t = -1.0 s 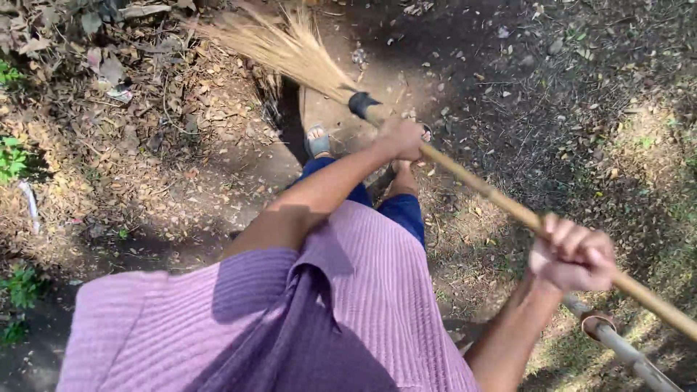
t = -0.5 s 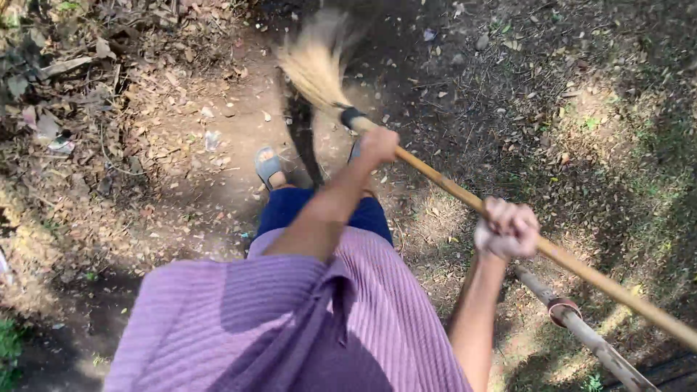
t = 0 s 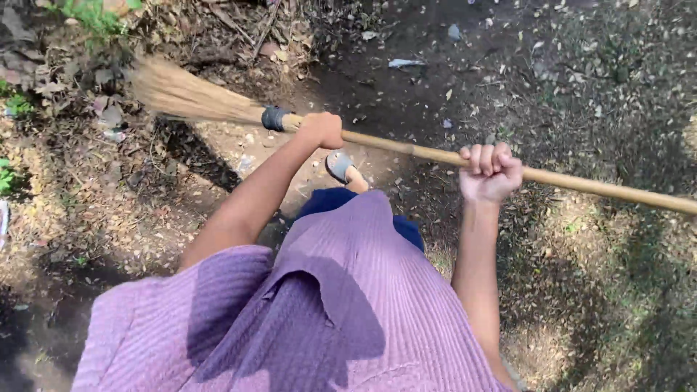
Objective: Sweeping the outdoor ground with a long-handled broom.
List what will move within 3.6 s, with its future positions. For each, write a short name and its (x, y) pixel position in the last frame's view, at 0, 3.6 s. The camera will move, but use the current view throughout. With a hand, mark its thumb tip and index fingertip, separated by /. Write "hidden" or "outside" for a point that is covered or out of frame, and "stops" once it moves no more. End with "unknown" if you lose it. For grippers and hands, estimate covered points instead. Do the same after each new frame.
long-handled straw broom: (387, 145) (97, 260)
left hand: (333, 140)/(330, 134) (146, 250)/(143, 249)
right hand: (504, 151)/(498, 164) outside

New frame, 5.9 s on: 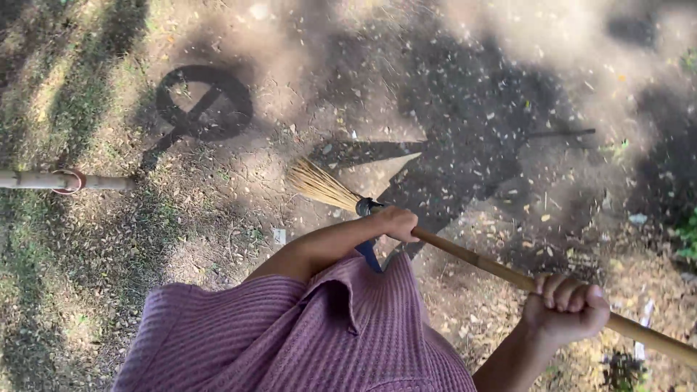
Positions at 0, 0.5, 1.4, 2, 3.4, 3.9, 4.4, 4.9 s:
long-handled straw broom: (457, 252) (456, 144) (545, 47) outside outside outside outside outside
left hand: (416, 244)/(406, 235) (418, 168)/(407, 165) (496, 69)/(482, 70) outside outside outside outside outside
right hand: (597, 292)/(572, 314) (543, 109)/(530, 135) outside/(642, 7) outside outside outside outside outside

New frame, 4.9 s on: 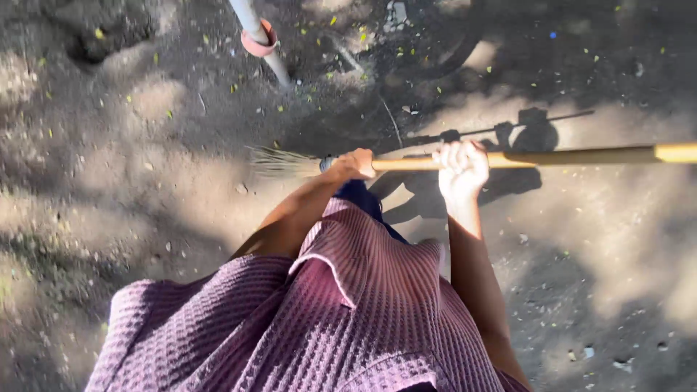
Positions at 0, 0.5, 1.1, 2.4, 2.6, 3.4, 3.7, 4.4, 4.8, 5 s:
long-handled straw broom: (405, 164) (387, 91) outside outside outside outside outside outside outside outside
left hand: (374, 168)/(372, 162) (363, 122)/(361, 118) (418, 5)/(410, 2) outside outside outside outside outside outside outside
right hand: (479, 145)/(470, 165) (426, 19)/(439, 33) outside outside outside outside outside outside outside outside

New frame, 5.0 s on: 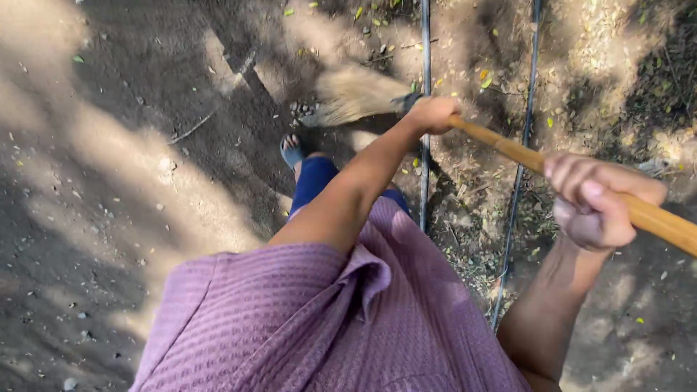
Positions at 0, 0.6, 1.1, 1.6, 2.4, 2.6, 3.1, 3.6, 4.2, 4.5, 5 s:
long-handled straw broom: (490, 138) (455, 240) (248, 319) (264, 210) (255, 190) (239, 232) (252, 296) (270, 320) (340, 265) (333, 310) (280, 307)
left hand: (452, 126)/(451, 124) (447, 198)/(452, 196) (262, 283)/(267, 279) (291, 168)/(296, 171) (290, 148)/(298, 150) (274, 200)/(280, 202) (269, 270)/(275, 274) (295, 265)/(299, 261) (345, 223)/(348, 219) (338, 274)/(338, 273) (292, 267)/(299, 266)
right hand: (594, 190)/(589, 213) outside/(440, 388) outside (173, 314)/(153, 298) (133, 307)/(133, 272) (111, 335)/(102, 293) (203, 364)/(190, 341) outside (308, 367)/(301, 352) outside/(280, 383) outside

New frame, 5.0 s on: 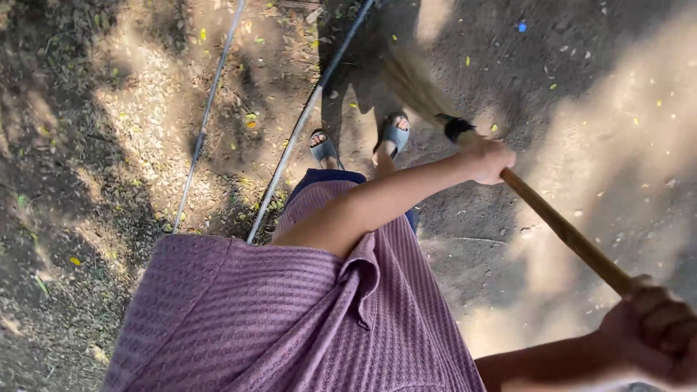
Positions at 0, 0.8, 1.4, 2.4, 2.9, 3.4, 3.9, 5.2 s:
long-handled straw broom: (541, 207) (568, 49) (450, 14) (380, 38) outside outside outside outside
left hand: (505, 180)/(501, 172) (523, 33)/(511, 29) (394, 26)/(390, 30) (369, 74)/(371, 73) outside outside outside outside
right hand: (688, 332)/(653, 347) outside outside/(611, 36) outside outside/(610, 18) unknown

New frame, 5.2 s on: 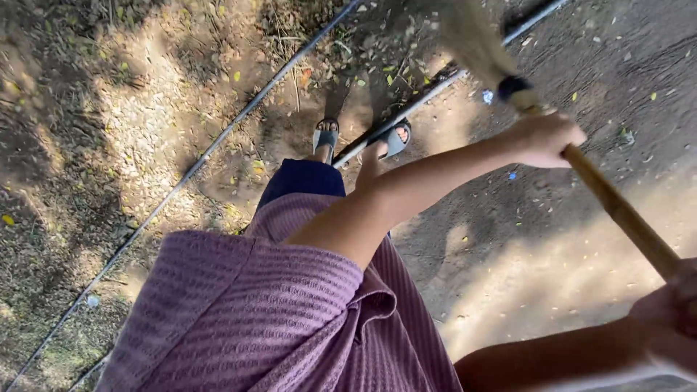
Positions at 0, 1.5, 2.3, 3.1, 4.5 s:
long-handled straw broom: (599, 186) (484, 182) (649, 1) (530, 86) outside
left hand: (567, 159)/(556, 157) (456, 153)/(447, 147) (581, 10)/(572, 15) (472, 90)/(468, 88) outside
right hand: (648, 228)/(627, 224) (570, 255)/(563, 267) outside outside/(684, 102) outside

